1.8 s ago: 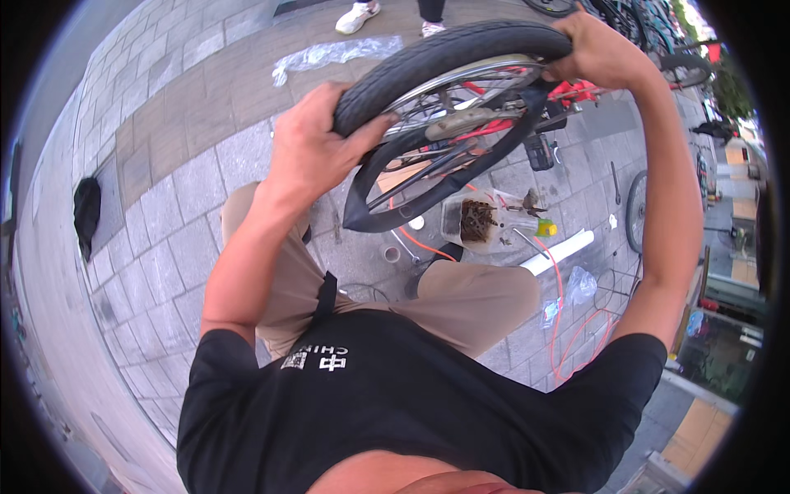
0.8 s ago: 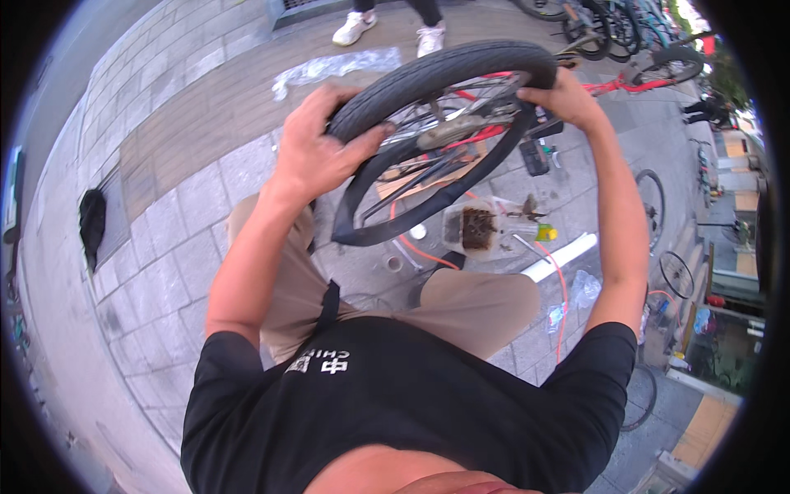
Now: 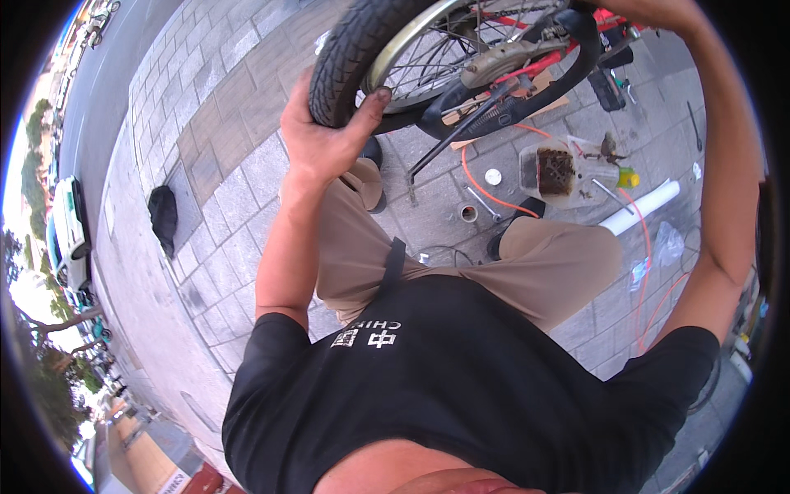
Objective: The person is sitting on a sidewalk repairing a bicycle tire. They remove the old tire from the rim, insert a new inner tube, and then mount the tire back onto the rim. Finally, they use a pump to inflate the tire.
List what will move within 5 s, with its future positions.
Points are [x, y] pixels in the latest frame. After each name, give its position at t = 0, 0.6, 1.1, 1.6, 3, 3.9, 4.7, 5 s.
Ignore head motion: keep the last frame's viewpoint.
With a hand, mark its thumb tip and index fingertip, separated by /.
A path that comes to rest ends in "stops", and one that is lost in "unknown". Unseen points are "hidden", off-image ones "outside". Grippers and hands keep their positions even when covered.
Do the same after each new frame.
black bicycle tire: [364, 27] [382, 19] [402, 2] outside [430, 21] [408, 33] [393, 31] [390, 42]
silver spoked wheel rim: [475, 52] [475, 43] [476, 44] [483, 51] [495, 62] [472, 68] [467, 62] [460, 66]
left hand: [383, 93]/[357, 62] [385, 91]/[374, 81] [392, 104]/[376, 93] [386, 73]/[363, 64] [427, 57]/[388, 38] [407, 72]/[378, 71] [384, 96]/[360, 81] [398, 103]/[367, 97]
right hand: outside outside outside outside [501, 7]/outside [482, 14]/outside outside [460, 14]/outside

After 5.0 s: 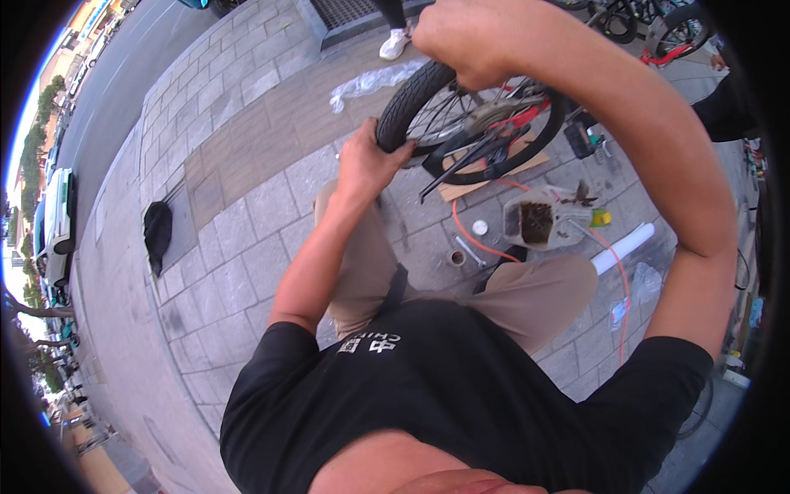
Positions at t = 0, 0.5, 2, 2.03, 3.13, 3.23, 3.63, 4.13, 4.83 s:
black bicycle tire: [415, 91] [401, 99] [447, 64] [455, 62] [459, 57] [452, 62] [464, 52] [459, 63] [468, 56]
silver spoked wheel rim: [463, 114] [460, 113] [479, 93] [485, 93] [473, 104] [470, 104] [478, 99] [477, 103] [473, 98]
left hand: [411, 143]/[386, 137] [410, 149]/[397, 145] [455, 73]/[433, 60] [458, 76]/[435, 58] [440, 94]/[403, 93] [433, 101]/[399, 95] [465, 75]/[429, 60] [428, 115]/[399, 98] [439, 103]/[411, 72]
right hand: [468, 73]/[463, 63] [460, 76]/[451, 67] [513, 59]/[515, 51] [505, 60]/[506, 52] [506, 61]/[502, 36] [510, 62]/[510, 40] [505, 57]/[513, 47] [538, 60]/[528, 41] [533, 38]/[508, 55]

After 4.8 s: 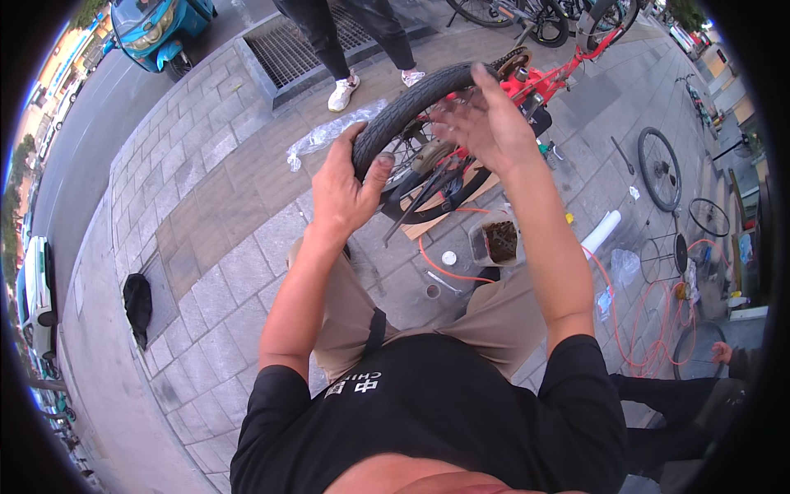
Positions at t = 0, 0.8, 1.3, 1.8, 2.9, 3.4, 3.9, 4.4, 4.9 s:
black bicycle tire: [410, 103] [435, 87] [423, 132] [431, 165] [403, 166] [414, 170] [413, 163] [410, 169] [408, 167]
silver spoked wheel rim: [420, 142] [451, 127] [411, 121] [407, 141] [384, 141] stops
left hand: [389, 153]/[360, 126] [402, 129]/[379, 102] [387, 190]/[368, 170] [385, 223]/[362, 191] [341, 210]/[349, 188] [347, 202]/[356, 190] [351, 205]/[358, 193] [338, 210]/[347, 196] [371, 213]/[354, 173]
right hand: [467, 73]/[448, 93] [427, 111]/[393, 114] [505, 86]/[477, 80] [500, 101]/[474, 83] [439, 178]/[431, 144] [486, 136]/[465, 102] [497, 112]/[462, 90] [499, 124]/[475, 94] [451, 146]/[445, 115]

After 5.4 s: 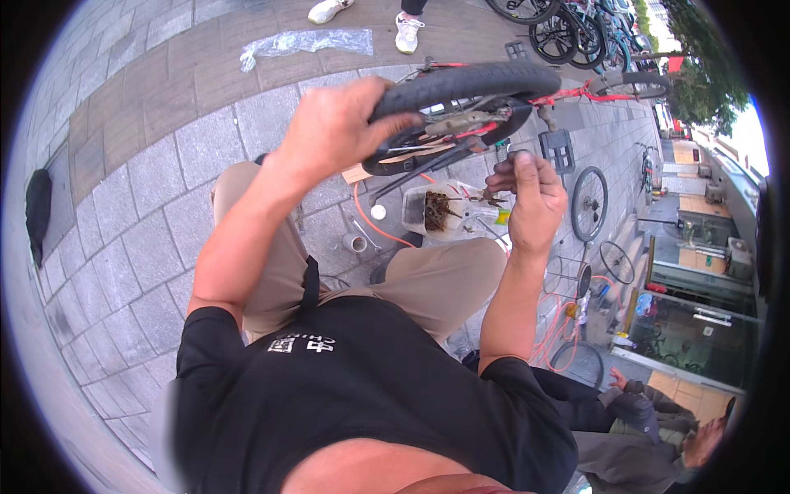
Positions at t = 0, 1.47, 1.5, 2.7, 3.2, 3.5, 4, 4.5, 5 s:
black bicycle tire: [469, 82] [479, 63] [476, 64] [443, 26] [484, 34] [477, 42] [488, 39] [486, 37] [477, 40]
black inner tube: [413, 162] [445, 198] [446, 193] [351, 91] [350, 96] [359, 104] [352, 87] [340, 86] [342, 97]
silver spoked wheel rim: [459, 119] [447, 106] [445, 106] [426, 105] [425, 110] [431, 113] [421, 125] [460, 111] [478, 115]
left hand: [415, 121]/[389, 93] [449, 86]/[416, 67] [450, 87]/[416, 68] [450, 34]/[429, 50] [443, 41]/[418, 46] [437, 73]/[416, 57] [400, 65]/[383, 61] [396, 61]/[379, 57] [404, 63]/[390, 35]
right hand: [521, 154]/[507, 155] [514, 184]/[514, 134] [516, 175]/[512, 128] [476, 69]/[478, 59] [467, 92]/[463, 76] [471, 107]/[470, 92] [416, 65]/[400, 71] [407, 64]/[396, 83] [401, 66]/[395, 77]

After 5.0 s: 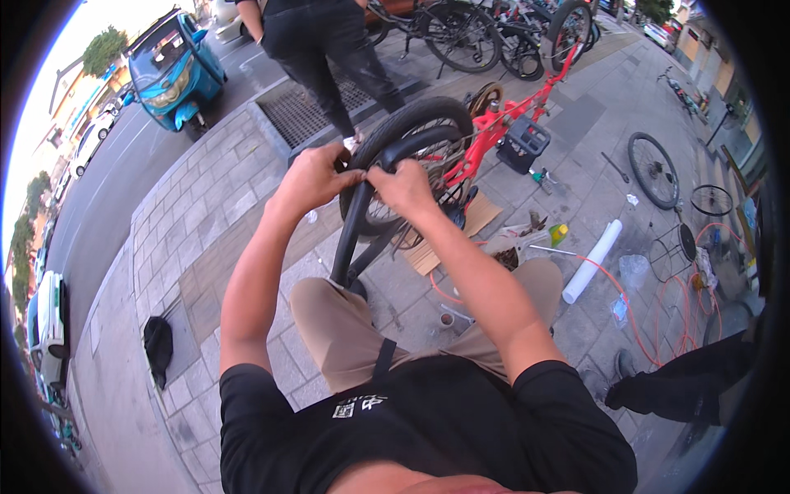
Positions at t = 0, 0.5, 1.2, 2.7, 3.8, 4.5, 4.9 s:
black bicycle tire: [395, 125] [388, 115] [399, 108] [381, 127] [391, 125] [390, 123] [385, 117]
black inner tube: [358, 207] [342, 206] [354, 184] [348, 213] [359, 200] [357, 201] [349, 206]
silver spoked wheel rim: [426, 167] [418, 167] [404, 180] [394, 187] [394, 194] [407, 180] [398, 183]
left hand: [358, 168]/[346, 158] [351, 165]/[340, 173] [387, 153]/[369, 146] [353, 179]/[348, 171] [378, 169]/[363, 162] [383, 167]/[367, 162] [378, 172]/[363, 163]
right hand: [369, 170]/[378, 178] [358, 166]/[369, 175] [437, 106]/[426, 122] [400, 153]/[401, 161] [390, 180]/[390, 184] [427, 94]/[430, 106] [437, 92]/[434, 102]

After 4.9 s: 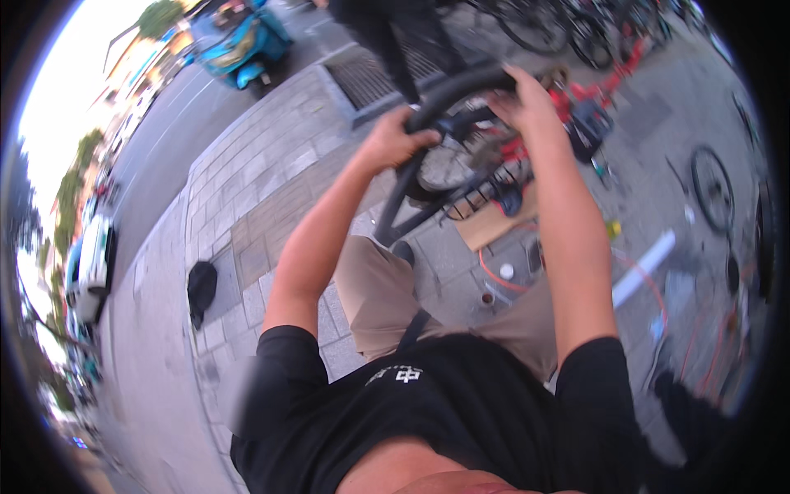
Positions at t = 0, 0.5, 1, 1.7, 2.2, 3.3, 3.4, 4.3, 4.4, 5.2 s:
black bicycle tire: [457, 84] [470, 95] [460, 112] [470, 109] [469, 88] [424, 184] [427, 187] [422, 56] [419, 56] [411, 45]
black inner tube: [411, 167] [433, 183] [431, 193] [422, 189] [444, 169] [416, 176] [407, 177] [390, 119] [386, 120] [371, 108]
silver spoked wheel rim: [463, 151] [477, 156] [468, 168] [462, 171] [477, 155] [458, 168] [455, 170] [448, 135] [448, 134] [432, 132]
left hand: [444, 137]/[431, 127] [458, 140]/[443, 127] [461, 140]/[442, 132] [429, 160]/[430, 150] [460, 125]/[445, 115] [433, 113]/[415, 115] [438, 111]/[415, 115] [423, 88]/[401, 102] [420, 87]/[399, 99] [389, 76]/[381, 91]
right hand: [511, 66]/[508, 76] [518, 63]/[512, 78] [467, 94]/[471, 112] [451, 117]/[458, 126] [487, 195]/[484, 196] [470, 113]/[468, 126] [480, 116]/[476, 131] [512, 302]/[514, 301] [524, 290]/[526, 289] [649, 192]/[651, 185]

